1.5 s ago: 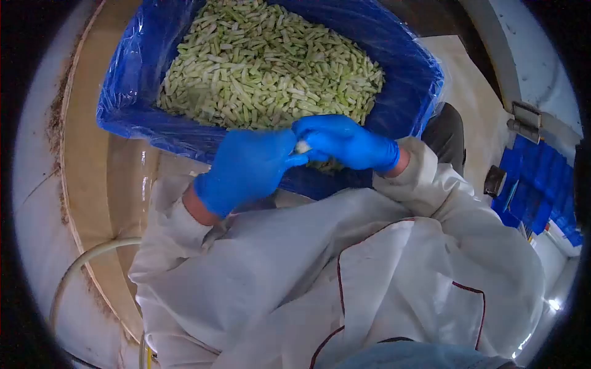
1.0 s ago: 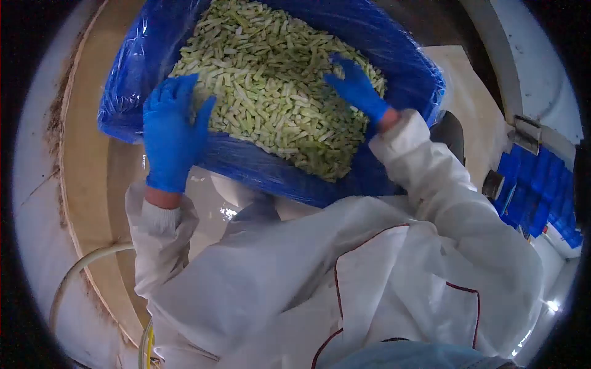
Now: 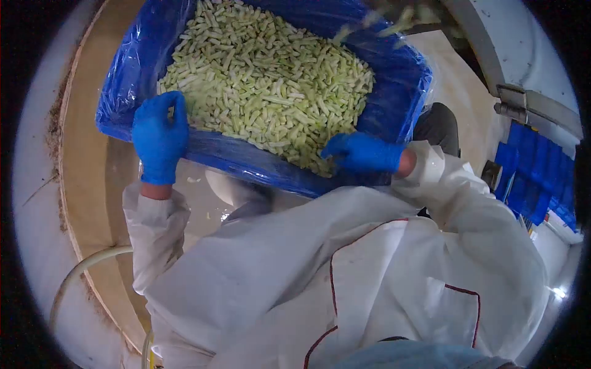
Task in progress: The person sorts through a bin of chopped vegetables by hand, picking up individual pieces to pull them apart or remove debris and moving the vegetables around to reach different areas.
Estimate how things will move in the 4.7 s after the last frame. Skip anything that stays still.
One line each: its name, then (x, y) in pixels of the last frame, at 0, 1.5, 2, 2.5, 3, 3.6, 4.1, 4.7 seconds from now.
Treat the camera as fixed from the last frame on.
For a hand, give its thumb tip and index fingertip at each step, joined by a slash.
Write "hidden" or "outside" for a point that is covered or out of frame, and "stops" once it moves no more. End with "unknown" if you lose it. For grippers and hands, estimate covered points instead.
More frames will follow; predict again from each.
pile of chopped green vegetables: (268, 83) (268, 83) (264, 86) (261, 87) (265, 67) stops
long pale vegetable strip: hidden hidden hidden hidden (286, 88) (231, 68) hidden hidden
pale green vegetable strip: hidden hidden hidden hidden hidden hidden (272, 69) (242, 65)
left hand: (180, 100)/(177, 95) (259, 108)/(258, 103) (171, 95)/(165, 86) (168, 98)/(165, 93) (259, 103)/(264, 88) (243, 80)/(240, 62) (252, 107)/(251, 89) (256, 79)/(247, 57)
right hand: (340, 163)/(327, 157) (310, 192)/(304, 205) (342, 77)/(341, 67) (319, 75)/(318, 67) (297, 105)/(300, 104) (284, 130)/(272, 124) (286, 78)/(286, 71) (275, 127)/(266, 122)

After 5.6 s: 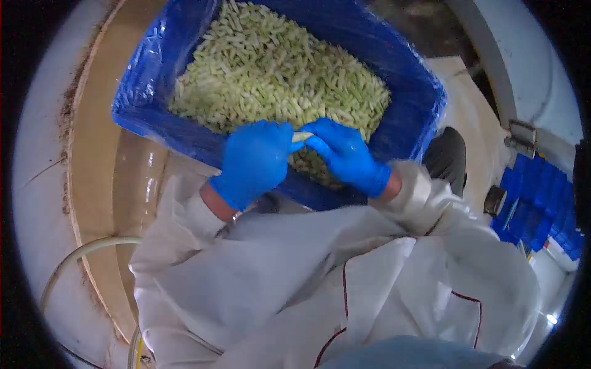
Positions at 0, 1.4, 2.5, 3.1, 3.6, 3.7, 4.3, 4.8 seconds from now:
pile of chopped green vegetables: (279, 81) (282, 78) (265, 75) (288, 91) (278, 83) (285, 72) (287, 93) (282, 101)
left hand: (295, 143)/(282, 145) (186, 93)/(182, 88) (182, 98)/(179, 98) (184, 95)/(182, 95) (185, 106)/(181, 111) (185, 99)/(181, 104) (190, 97)/(182, 103) (189, 93)/(183, 97)
right hand: (307, 140)/(300, 136) (223, 115)/(212, 86) (250, 100)/(248, 87) (337, 137)/(328, 119) (295, 89)/(301, 49) (274, 108)/(255, 74) (352, 148)/(357, 115) (325, 126)/(321, 117)

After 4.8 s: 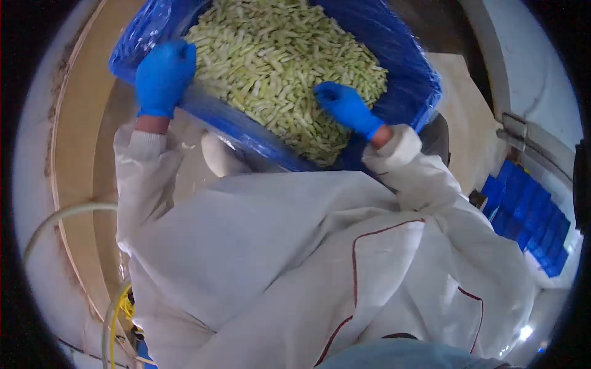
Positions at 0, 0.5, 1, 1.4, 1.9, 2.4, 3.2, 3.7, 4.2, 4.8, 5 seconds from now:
pile of chopped green vegetables: (282, 69) (274, 88) (274, 57) (262, 63) (273, 41) (273, 41) (251, 68) (279, 45) (278, 54) (289, 44) (289, 44)
pale vegetable chunk: hidden hidden hidden hidden (245, 73) (293, 153) hidden hidden hidden hidden hidden
long pale vegetable strip: hidden hidden hidden hidden hidden hidden hidden hidden hidden (285, 94) (297, 103)
left hand: (192, 46)/(185, 51) (190, 45)/(184, 49) (188, 45)/(181, 52) (188, 46)/(182, 54) (244, 71)/(241, 59) (269, 147)/(269, 143) (165, 46)/(164, 45) (164, 48)/(162, 47) (166, 47)/(164, 48) (275, 82)/(286, 74) (269, 106)/(270, 100)
right hand: (320, 99)/(317, 91) (261, 65)/(249, 53) (240, 92)/(241, 85) (252, 26)/(258, 14) (253, 78)/(247, 85) (291, 147)/(290, 159) (233, 8)/outside (283, 99)/(270, 79) (308, 57)/(315, 49) (291, 95)/(291, 98) (284, 110)/(287, 109)

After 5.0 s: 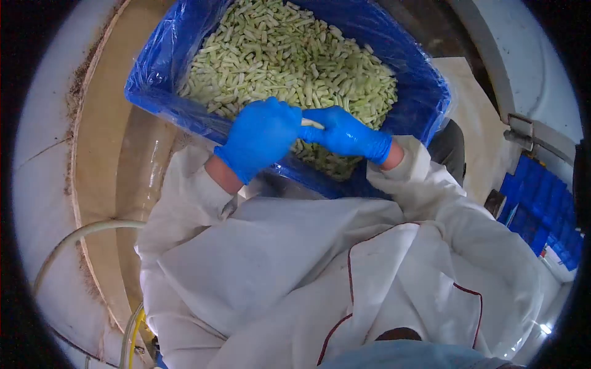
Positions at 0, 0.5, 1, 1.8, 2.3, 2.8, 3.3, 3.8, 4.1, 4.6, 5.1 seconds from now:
pile of chopped green vegetables: (291, 72) (291, 72) (295, 85) (295, 82) (287, 81) (302, 66) (302, 66) (292, 83) (308, 69) (308, 69) (294, 87)
pale green vegetable strip: hidden hidden hidden hidden hidden (297, 109) (238, 69) hidden hidden hidden hidden
pale green vegetable strip: hidden hidden hidden hidden hidden hidden hidden hidden (305, 115) (331, 123) hidden
left hand: (284, 128)/(285, 122) (239, 82)/(241, 54) (209, 84)/(206, 67) (208, 86)/(204, 72) (208, 85)/(204, 74) (288, 113)/(292, 95) (253, 74)/(247, 61) (211, 72)/(205, 63) (298, 118)/(302, 98) (323, 136)/(317, 129) (209, 72)/(205, 53)
right hand: (300, 132)/(302, 130) (318, 154)/(312, 137) (284, 57)/(319, 31) (350, 60)/(356, 44) (333, 33)/(334, 29) (307, 120)/(308, 115) (302, 166)/(293, 168) (310, 97)/(322, 95) (305, 122)/(307, 118) (342, 115)/(329, 131) (369, 97)/(378, 77)

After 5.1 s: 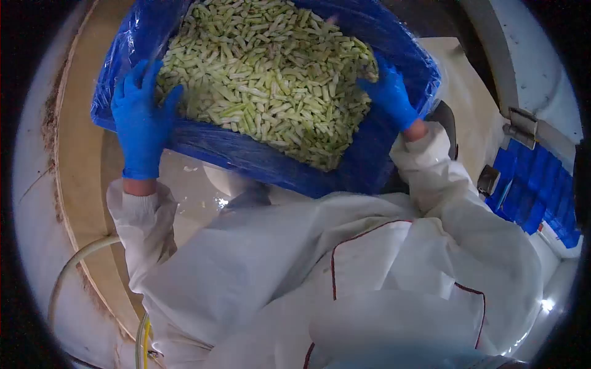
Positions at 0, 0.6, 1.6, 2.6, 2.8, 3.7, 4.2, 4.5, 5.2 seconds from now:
pile of chopped green vegetables: (268, 78) (272, 59) (262, 80) (273, 73) (273, 73) (273, 73) (273, 73) (287, 66) (275, 71)
left hand: (169, 83)/(161, 63) (157, 90)/(155, 84) (160, 92)/(157, 87) (212, 101)/(209, 94) (230, 107)/(228, 101) (257, 98)/(255, 96) (324, 131)/(340, 119) (342, 101)/(364, 88) (254, 107)/(253, 94)
right hand: (351, 83)/(359, 61) (229, 126)/(205, 110) (284, 49)/(283, 36) (317, 90)/(306, 89) (326, 100)/(316, 97) (315, 102)/(314, 101) (414, 171)/(413, 170) (437, 166)/(437, 162) (373, 62)/(372, 59)

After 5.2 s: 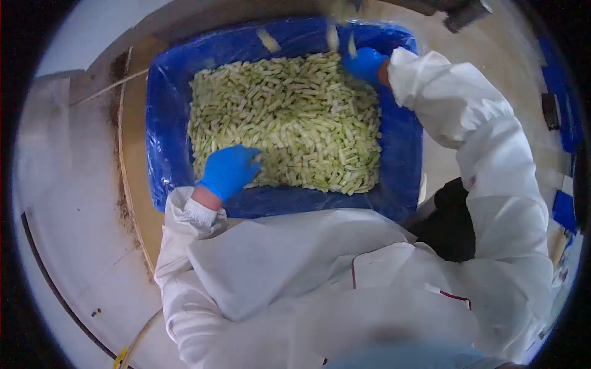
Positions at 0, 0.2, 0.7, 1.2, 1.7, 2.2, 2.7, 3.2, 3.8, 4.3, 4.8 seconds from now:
left hand: (258, 165)/(255, 155) (263, 153)/(258, 140) (305, 192)/(297, 184) (301, 202)/(287, 193) (196, 154)/(194, 150) (291, 178)/(287, 161) (268, 169)/(269, 161) (335, 112)/(339, 89) (214, 106)/(214, 81) (256, 192)/(268, 170) (204, 164)/(208, 163)
right hand: (348, 65)/(347, 63) (360, 89)/(362, 85) (312, 184)/(317, 187) (307, 202)/(317, 202) (330, 174)/(331, 173) (298, 151)/(289, 152) (376, 162)/(373, 161) (445, 97)/(454, 97) (442, 76)/(437, 63) (344, 160)/(322, 163) (344, 151)/(323, 149)

